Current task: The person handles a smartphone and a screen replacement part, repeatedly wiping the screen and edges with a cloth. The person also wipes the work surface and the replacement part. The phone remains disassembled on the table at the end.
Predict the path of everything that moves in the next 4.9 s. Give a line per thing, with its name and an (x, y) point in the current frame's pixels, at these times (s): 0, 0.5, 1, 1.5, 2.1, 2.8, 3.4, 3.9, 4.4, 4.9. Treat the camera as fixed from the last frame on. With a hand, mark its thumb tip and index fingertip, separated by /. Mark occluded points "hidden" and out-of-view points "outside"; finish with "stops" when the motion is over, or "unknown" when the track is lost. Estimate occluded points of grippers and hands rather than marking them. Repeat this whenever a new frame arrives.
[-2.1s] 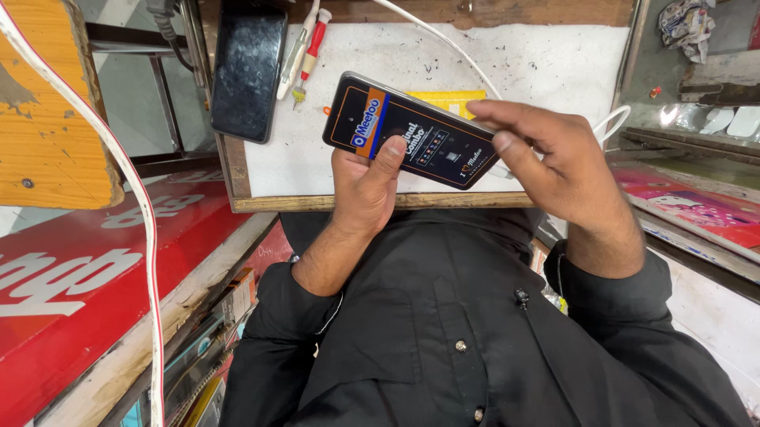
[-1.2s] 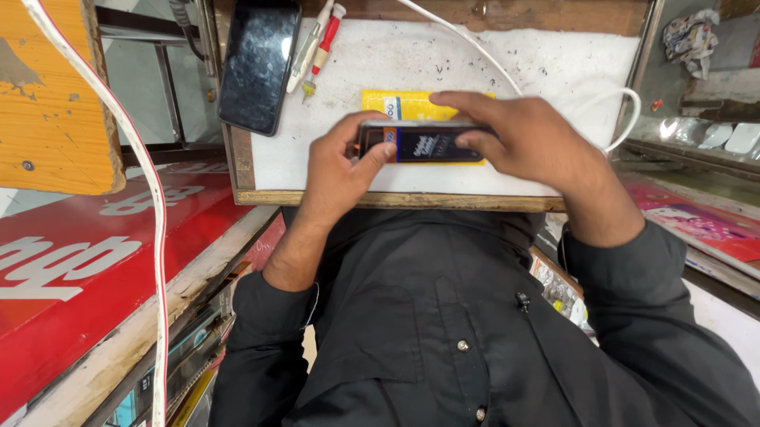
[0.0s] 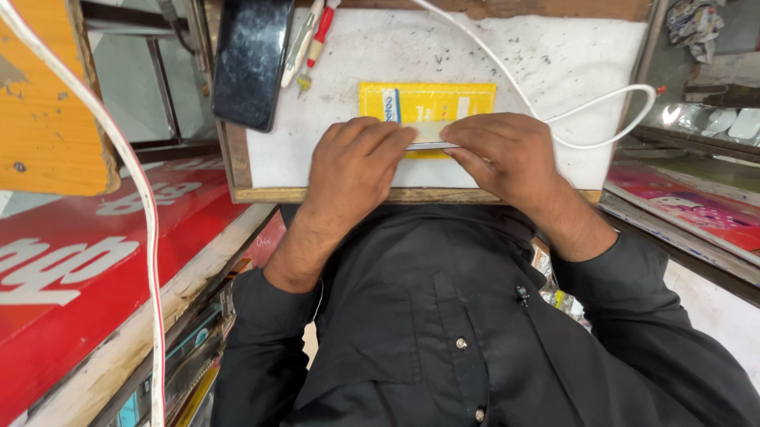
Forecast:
white Oppo smartphone body: (430, 138) (412, 121) (407, 126) (430, 101) (442, 131) (443, 128) (429, 120) (417, 135) (438, 164) (442, 185)
black Meetoo replacement screen: (430, 147) (424, 144) (418, 140) (412, 136) (372, 115) (358, 109) (336, 110) (346, 96) (380, 98) (372, 88)
white charging cable: (522, 97) (522, 97) (522, 97) (522, 97) (522, 97) (522, 97) (525, 120) (548, 153) stops
left hand: (399, 151)/(409, 132) (397, 152)/(342, 74) (410, 159)/(370, 60) (393, 152)/(371, 90) (304, 102)/(322, 73) (353, 119)/(346, 86) (340, 123)/(326, 89) (342, 109)/(333, 75) (401, 138)/(392, 109) (399, 194)/(389, 172)
right hand: (448, 151)/(447, 135) (455, 147)/(464, 134) (442, 177)/(436, 108) (479, 145)/(450, 108) (481, 143)/(427, 137) (468, 171)/(470, 114) (474, 145)/(480, 135) (449, 158)/(440, 129) (471, 176)/(466, 163) (479, 200)/(481, 191)

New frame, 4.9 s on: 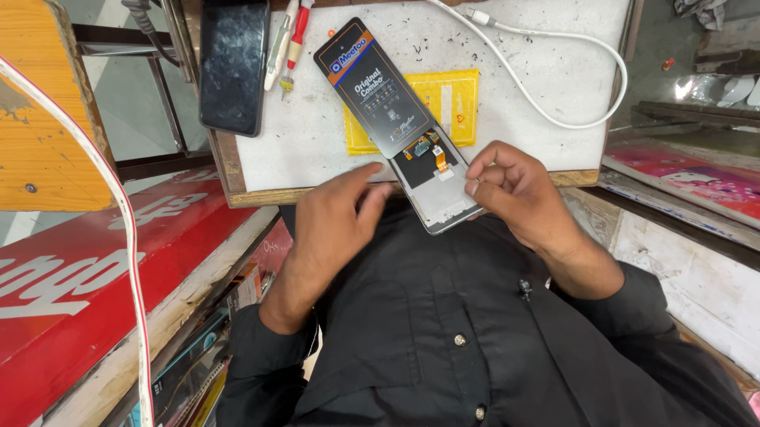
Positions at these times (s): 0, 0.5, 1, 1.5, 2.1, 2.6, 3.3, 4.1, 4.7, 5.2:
white Oppo smartphone body: (432, 176) (399, 145) (395, 132) (391, 128) (385, 127) (386, 123) (383, 114) stops
left hand: (389, 187)/(378, 165) (376, 160)/(372, 145) (378, 145)/(365, 127) (369, 141)/(359, 122) (368, 141)/(345, 113) (360, 138)/(348, 127) (356, 137)/(343, 123) (356, 136)/(343, 123) (355, 136)/(341, 123) (357, 137)/(346, 129)
right hand: (471, 188)/(472, 179) (425, 156)/(431, 120) (407, 131)/(411, 106) (406, 122)/(408, 103) (400, 121)/(405, 100) (414, 114)/(416, 95) (412, 114)/(416, 92) (406, 112)/(408, 98) (405, 116)/(410, 95) (422, 113)/(422, 96)

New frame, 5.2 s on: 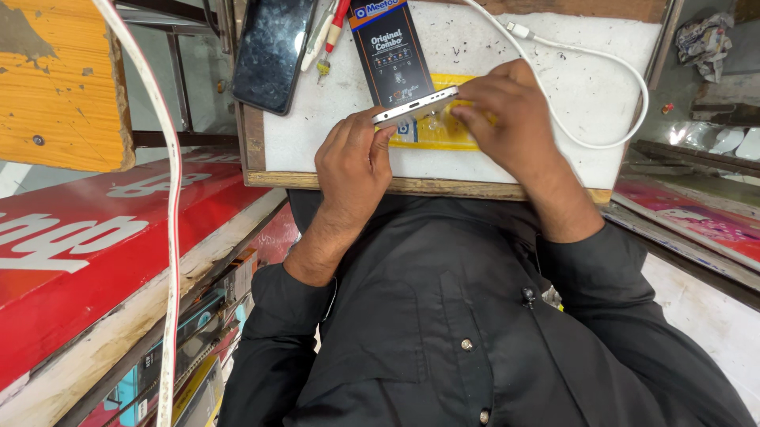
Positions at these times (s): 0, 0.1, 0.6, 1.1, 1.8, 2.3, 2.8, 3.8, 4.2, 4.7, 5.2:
white Oppo smartphone body: (416, 108) (412, 106) (417, 112) (473, 173) (498, 155) (496, 139) (465, 131) (463, 125) (464, 137) (432, 93) (422, 96)
black Meetoo replacement screen: (389, 52) (389, 52) (389, 52) (389, 52) (460, 81) (455, 90) (417, 111) (470, 111) (471, 111) hidden hidden
left hand: (390, 125)/(380, 115) (390, 125)/(378, 114) (390, 125)/(381, 114) (437, 177)/(442, 170) (420, 98)/(472, 48) (414, 104)/(464, 66) (395, 151)/(417, 94) (445, 159)/(473, 103) (454, 150)/(471, 102) (427, 121)/(388, 57) (449, 106)/(392, 52)
right hand: (454, 110)/(458, 93) (447, 117)/(449, 108) (444, 113)/(441, 104) (511, 124)/(488, 109) (533, 139)/(525, 104) (497, 169)/(507, 87) (460, 156)/(439, 84) (531, 155)/(541, 104) (502, 146)/(495, 119) (486, 135)/(491, 117) (495, 160)/(484, 121)

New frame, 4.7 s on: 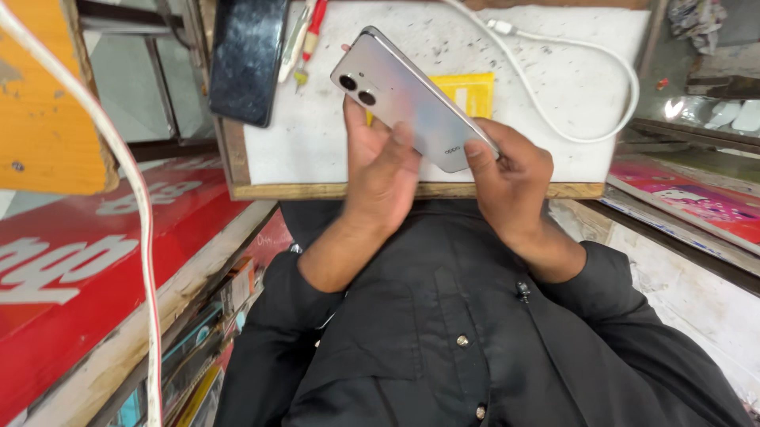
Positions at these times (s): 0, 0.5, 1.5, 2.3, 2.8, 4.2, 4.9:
white Oppo smartphone body: (411, 102) (400, 107) (433, 124) (447, 151) (484, 158) (501, 182) (484, 198)
left hand: (405, 134)/(364, 68) (426, 118)/(367, 64) (458, 154)/(396, 93) (477, 181)/(420, 119) (479, 187)/(444, 117) (453, 184)/(440, 124) (466, 171)/(466, 149)
right hand: (469, 141)/(473, 121) (478, 167)/(465, 128) (483, 157)/(479, 121) (492, 170)/(486, 145) (517, 158)/(508, 108) (549, 155)/(524, 128) (496, 186)/(501, 152)

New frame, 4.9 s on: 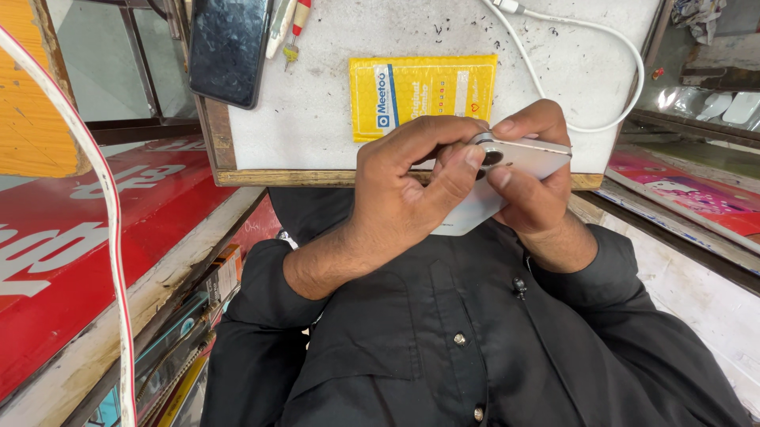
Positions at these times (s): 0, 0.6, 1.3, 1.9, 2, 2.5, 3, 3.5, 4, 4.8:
white Oppo smartphone body: (489, 187) (507, 166) (501, 165) (516, 167) (525, 156) (529, 147) (539, 150) (531, 150) (509, 148) (419, 83)
left hand: (474, 158)/(474, 134) (463, 173)/(454, 134) (490, 136)/(457, 122) (494, 151)/(474, 130) (511, 293)/(513, 266) outside/(563, 421) (471, 214)/(479, 163) (472, 154)/(437, 167) (489, 163)/(477, 150) (413, 109)/(409, 67)
right hand: (502, 174)/(509, 138) (543, 136)/(557, 87) (527, 137)/(542, 93) (553, 134)/(565, 88) (563, 125)/(575, 83) (577, 106)/(593, 64) (593, 103)/(616, 58) (574, 121)/(592, 72) (538, 113)/(545, 57) (477, 150)/(477, 104)

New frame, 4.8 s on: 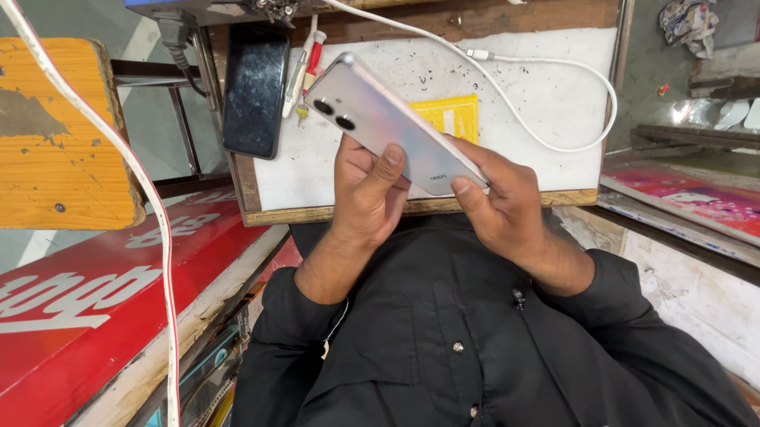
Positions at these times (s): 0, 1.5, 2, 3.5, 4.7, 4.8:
white Oppo smartphone body: (398, 128) (394, 133) (390, 118) (396, 122) (413, 142) (411, 140)
left hand: (393, 150)/(389, 116) (385, 114)/(420, 96) (417, 132)/(414, 94) (421, 179)/(405, 77) (441, 203)/(413, 93) (440, 198)/(406, 91)
right hand: (455, 179)/(451, 140) (437, 207)/(447, 190) (421, 217)/(430, 176) (429, 219)/(420, 173) (435, 182)/(435, 161) (437, 178)/(437, 163)

